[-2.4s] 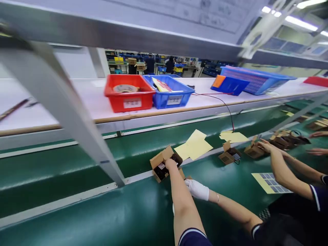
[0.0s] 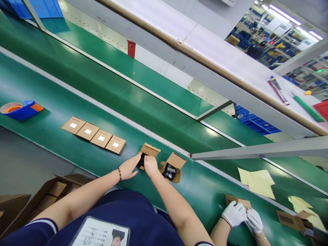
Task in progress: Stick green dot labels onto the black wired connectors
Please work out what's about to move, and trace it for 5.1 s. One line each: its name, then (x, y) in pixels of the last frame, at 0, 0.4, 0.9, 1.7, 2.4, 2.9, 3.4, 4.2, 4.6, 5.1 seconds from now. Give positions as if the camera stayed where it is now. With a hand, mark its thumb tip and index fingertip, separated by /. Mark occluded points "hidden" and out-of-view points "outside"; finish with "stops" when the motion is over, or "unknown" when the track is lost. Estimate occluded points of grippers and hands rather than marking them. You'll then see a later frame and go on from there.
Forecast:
small brown cardboard box: (148, 156) (148, 158) (147, 157) (144, 160) (146, 161) (146, 161) (146, 160) (136, 159) (129, 149) (128, 148)
left hand: (136, 170)/(141, 157) (136, 171)/(144, 158) (137, 169)/(147, 161) (136, 173)/(145, 162) (138, 170)/(146, 156) (137, 169)/(146, 156) (138, 167)/(146, 156) (134, 168)/(139, 155) (132, 156)/(137, 147) (165, 172)/(166, 159)
right hand: (146, 160)/(145, 157) (157, 164)/(156, 157) (149, 162)/(154, 154) (145, 169)/(145, 159) (142, 170)/(141, 165) (141, 168)/(140, 168) (142, 167)/(142, 162) (139, 152)/(145, 146) (162, 167)/(161, 164) (171, 172)/(171, 172)

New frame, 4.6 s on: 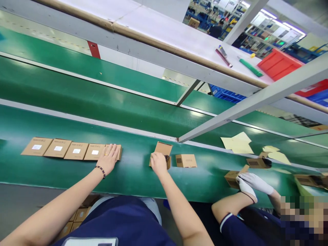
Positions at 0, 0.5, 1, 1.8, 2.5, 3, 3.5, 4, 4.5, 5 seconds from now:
left hand: (118, 159)/(121, 148) (156, 162)/(155, 150) (151, 166)/(148, 152) (159, 160)/(160, 159) (152, 171)/(158, 169) (158, 163)/(160, 163) (162, 155)/(162, 154) (155, 162)/(158, 153) (154, 162)/(154, 153) (156, 164)/(155, 152)
right hand: (151, 159)/(149, 156) (163, 161)/(162, 161) (161, 164)/(161, 163) (163, 171)/(162, 170) (162, 161)/(161, 161) (169, 166)/(167, 161) (170, 170)/(169, 165) (162, 164)/(161, 165) (159, 161)/(160, 165) (156, 160)/(158, 161)

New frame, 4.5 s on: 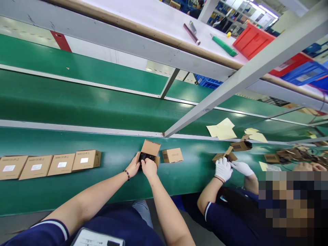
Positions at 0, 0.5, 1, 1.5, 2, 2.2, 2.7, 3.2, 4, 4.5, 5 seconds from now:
small brown cardboard box: (149, 155) (150, 155) (150, 157) (147, 163) (148, 163) (149, 163) (148, 163) (148, 162) (149, 161) stops
left hand: (139, 162)/(139, 152) (141, 163)/(139, 151) (144, 160)/(139, 149) (142, 174)/(146, 158) (142, 172)/(147, 158) (141, 170)/(149, 160) (142, 173)/(150, 159) (143, 171)/(146, 155) (141, 166)/(147, 159) (142, 170)/(149, 157) unknown
right hand: (143, 160)/(145, 164) (141, 159)/(143, 160) (163, 160)/(162, 156) (148, 172)/(152, 159) (151, 170)/(149, 161) (152, 170)/(149, 161) (151, 171)/(149, 162) (150, 171)/(149, 162) (151, 171)/(147, 165) (148, 170)/(145, 167) (148, 171)/(146, 168)

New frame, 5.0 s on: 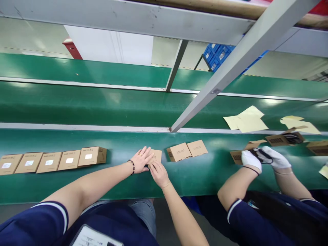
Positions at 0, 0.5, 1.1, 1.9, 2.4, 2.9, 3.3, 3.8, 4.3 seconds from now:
small brown cardboard box: (154, 158) (154, 157) (154, 157) (155, 157) (154, 157) (155, 156) (153, 156) (134, 156) (109, 153)
right hand: (152, 169)/(149, 165) (152, 168)/(150, 164) (151, 164)/(154, 152) (152, 168)/(149, 165) (150, 167)/(149, 167) (152, 165)/(151, 165) (152, 164)/(152, 151) (133, 156)/(135, 148) (108, 151)/(114, 139)

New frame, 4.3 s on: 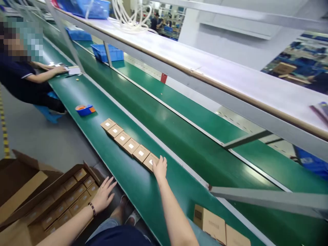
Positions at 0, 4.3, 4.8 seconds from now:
small brown cardboard box: (210, 222) (210, 222) (199, 219)
left hand: (112, 191)/(117, 182) (71, 235)/(76, 229) (141, 173)/(144, 155)
right hand: (153, 161)/(161, 156) (85, 217)/(86, 210) (189, 223)/(197, 208)

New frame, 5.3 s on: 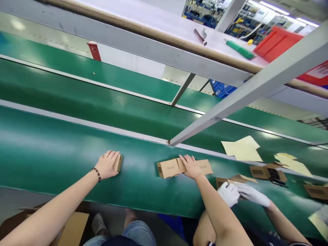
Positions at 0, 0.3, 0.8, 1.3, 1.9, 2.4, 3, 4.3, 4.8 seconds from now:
small brown cardboard box: (115, 163) (111, 163) (111, 163) (112, 163) (113, 165) (113, 165) (100, 172) (67, 188) (64, 190)
small brown cardboard box: (169, 168) (151, 164) (142, 167) (136, 167) (135, 166) (136, 169) (119, 171) (83, 186) (83, 186)
small brown cardboard box: (184, 165) (165, 168) (156, 166) (153, 167) (150, 167) (150, 172) (134, 171) (105, 178) (105, 178)
small brown cardboard box: (203, 167) (203, 167) (203, 167) (196, 166) (164, 167) (164, 175) (147, 169) (123, 170) (123, 170)
small brown cardboard box: (228, 182) (228, 182) (228, 182) (228, 182) (228, 182) (228, 182) hidden (175, 169) (155, 162)
left hand: (116, 169)/(119, 152) (141, 185)/(146, 159) (138, 176)/(150, 174) (115, 160)/(103, 149) (137, 172)/(129, 163) (132, 162)/(132, 165) (92, 165)/(105, 164) (56, 185)/(65, 187) unknown
right hand: (184, 171)/(180, 156) (164, 177)/(166, 159) (153, 177)/(163, 162) (204, 173)/(199, 159) (228, 192)/(229, 178) (166, 169)/(166, 171) (150, 163)/(150, 162) (183, 181)/(174, 162) (148, 161)/(152, 160)

